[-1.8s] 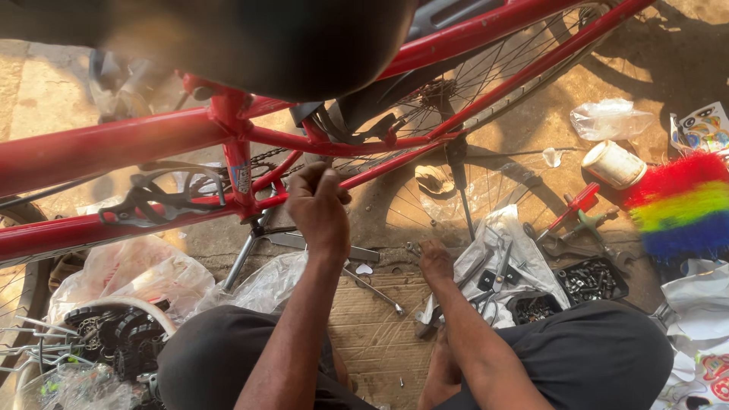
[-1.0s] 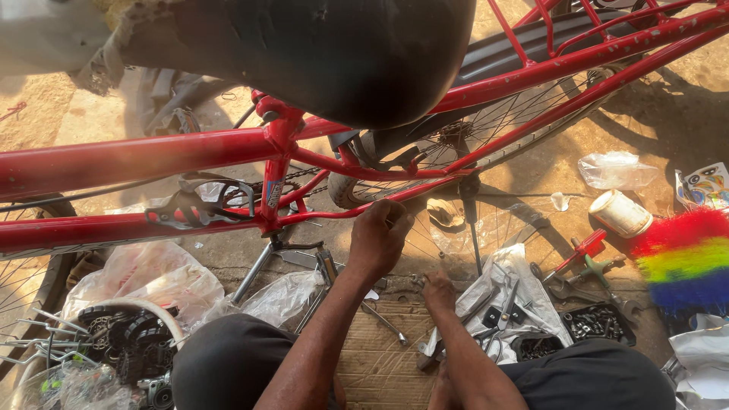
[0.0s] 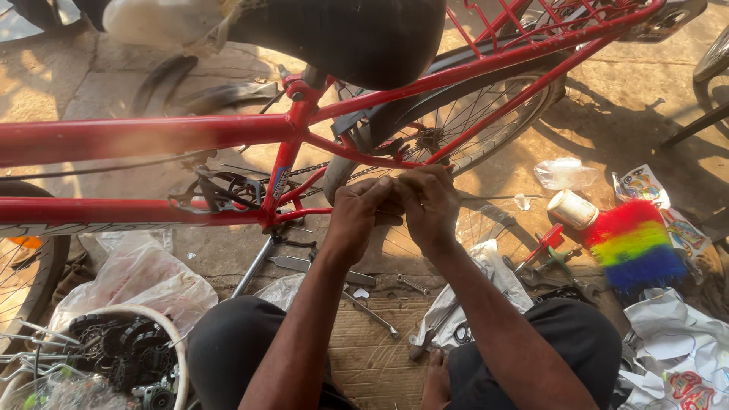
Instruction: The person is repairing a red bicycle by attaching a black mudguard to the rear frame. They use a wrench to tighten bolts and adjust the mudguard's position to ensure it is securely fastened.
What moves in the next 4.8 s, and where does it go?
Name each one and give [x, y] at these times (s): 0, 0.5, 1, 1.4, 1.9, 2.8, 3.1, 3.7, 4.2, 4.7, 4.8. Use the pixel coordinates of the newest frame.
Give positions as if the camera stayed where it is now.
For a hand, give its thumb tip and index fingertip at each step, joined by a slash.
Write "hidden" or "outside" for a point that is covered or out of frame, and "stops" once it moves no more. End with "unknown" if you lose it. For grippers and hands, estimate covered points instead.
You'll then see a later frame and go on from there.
black mudguard: [456, 64] [456, 64] [456, 64] [456, 64] [415, 86] [435, 82] [436, 78] [434, 80] [430, 81] stops
small metal bolt: [392, 182] [362, 187] [338, 199] hidden hidden hidden hidden hidden hidden hidden hidden
left hand: [384, 179]/[400, 193] [354, 184]/[368, 182] [328, 190]/[337, 181] [319, 158]/[326, 156] [330, 136]/[336, 132] [342, 133]/[346, 124] [344, 130]/[349, 121] [343, 132]/[346, 124] stops
right hand: [399, 182]/[405, 177] [364, 191]/[362, 184] [347, 205]/[340, 194] [398, 141]/[395, 137] [411, 101]/[408, 104] [416, 101]/[412, 101] stops

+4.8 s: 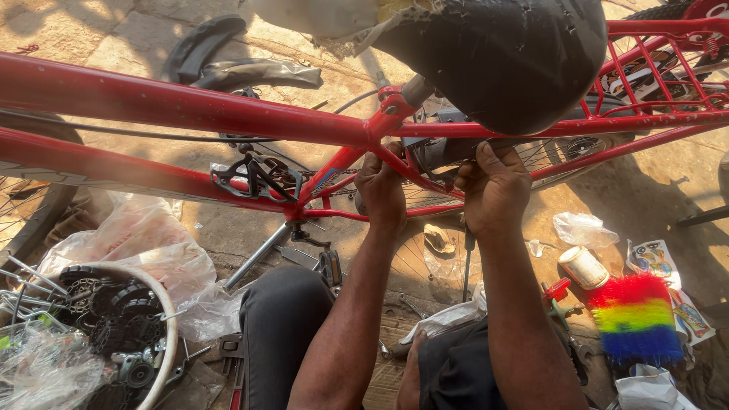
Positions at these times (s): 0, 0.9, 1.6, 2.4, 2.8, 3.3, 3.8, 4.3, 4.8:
black mudguard: [524, 139] [521, 140] [523, 140] [615, 102] [615, 103] [618, 101] [601, 110] [595, 110] [581, 114]
left hand: [391, 150]/[397, 148] [394, 152]/[404, 153] [395, 155]/[402, 145] stops
right hand: [489, 143]/[484, 143] [487, 142]/[483, 145] [490, 142]/[487, 143] [491, 142]/[490, 143] [490, 143]/[489, 145] [490, 145]/[492, 148] [487, 145]/[489, 142] [450, 155]/[454, 150] [421, 166]/[419, 169]

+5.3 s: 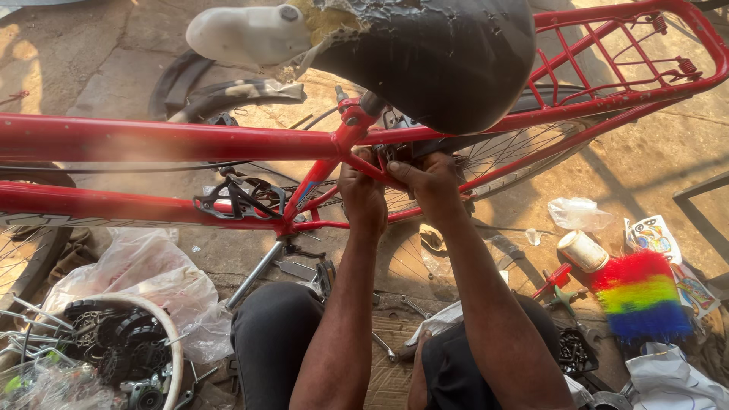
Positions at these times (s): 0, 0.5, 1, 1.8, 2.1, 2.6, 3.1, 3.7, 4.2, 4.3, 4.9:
black mudguard: [530, 101] [524, 97] [528, 103] [529, 103] [535, 101] [533, 93] [517, 98] [504, 104] [494, 105] [495, 102] [505, 99]
left hand: [371, 156]/[376, 151] [370, 156]/[373, 149] [379, 159]/[381, 145] [359, 158]/[372, 147] [359, 159]/[370, 155] [349, 168]/[358, 180] [369, 188]/[364, 187] [370, 172]/[361, 165] [354, 182]/[351, 175] [360, 192]/[353, 175] [369, 179]/[364, 171]
right hand: [394, 165]/[391, 167] [391, 167]/[390, 170] [392, 167]/[390, 164] [406, 153]/[400, 159] [419, 133]/[415, 157] [422, 137]/[412, 152] [434, 136]/[418, 148] [406, 163]/[404, 163] [374, 159]/[385, 185] [373, 156]/[382, 182] [378, 144]/[382, 171]

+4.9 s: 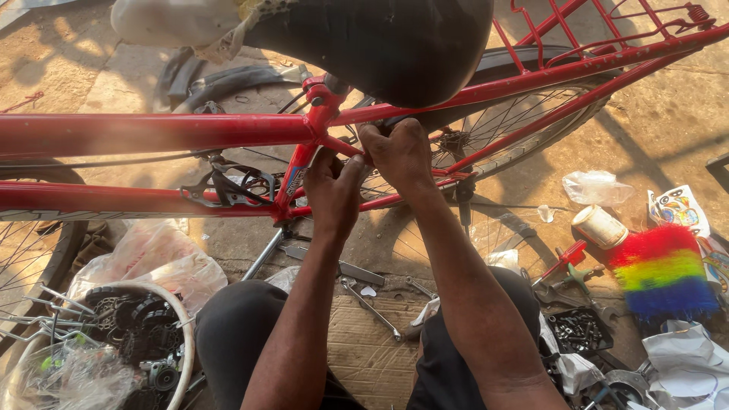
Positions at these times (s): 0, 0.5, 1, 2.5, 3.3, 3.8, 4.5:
black mudguard: [492, 66] [490, 68] [479, 63] [471, 68] [482, 64] [481, 96] [486, 95]
left hand: [358, 160]/[354, 152] [362, 153]/[334, 117] [357, 142]/[339, 135] [351, 126]/[346, 130] [361, 131]/[357, 135] [369, 139]/[369, 139] [385, 148]/[373, 141]
right hand: [363, 123]/[370, 150] [378, 120]/[382, 138] [372, 127]/[383, 141] [365, 131]/[381, 141] [371, 128]/[377, 125] [367, 122]/[377, 130] [374, 124]/[377, 131]

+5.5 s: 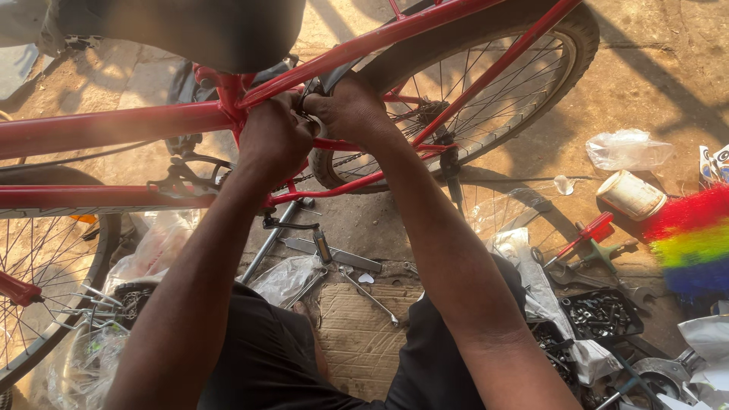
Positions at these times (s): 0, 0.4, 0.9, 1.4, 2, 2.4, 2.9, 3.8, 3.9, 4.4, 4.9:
black mudguard: [404, 51] [390, 30] [375, 37] [374, 26] [375, 33] [394, 53] [385, 22] [395, 24] [392, 25] [396, 17] [371, 20]
left hand: [313, 120]/[305, 108] [320, 116]/[300, 104] [297, 114]/[285, 107] [301, 118]/[285, 106] [298, 119]/[289, 123] [299, 122]/[293, 136] [310, 138]/[296, 144] [286, 147]/[268, 116] [289, 140]/[277, 110] [290, 114]/[285, 122] [280, 122]/[285, 129]
right hand: [302, 101]/[311, 105] [314, 97]/[329, 96] [294, 105]/[304, 111] [300, 101]/[313, 104] [304, 110]/[315, 112] [297, 109]/[309, 110] [291, 104]/[307, 122] [294, 120]/[295, 119] [293, 130]/[293, 125] [297, 121]/[296, 119] [296, 100]/[296, 125]

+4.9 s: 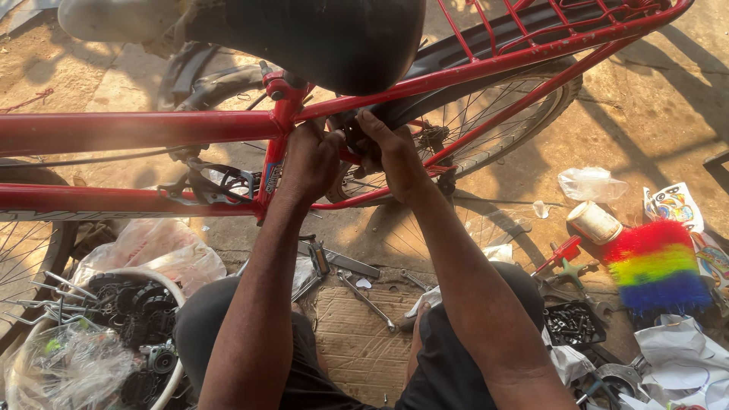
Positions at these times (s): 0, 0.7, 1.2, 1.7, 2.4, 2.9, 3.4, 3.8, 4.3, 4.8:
black mudguard: [450, 55] [466, 50] [464, 57] [467, 55] [463, 55] [469, 54] stops
left hand: [337, 133]/[338, 139] [316, 147]/[314, 133] [328, 213]/[326, 204] [352, 204]/[359, 181] [334, 190]/[343, 183] [323, 144]/[332, 135] [327, 138]/[336, 135] [334, 141]/[340, 130] [305, 150]/[315, 151] [325, 182]/[329, 162]
right hand: [365, 115]/[355, 138] [350, 153]/[353, 137] stops

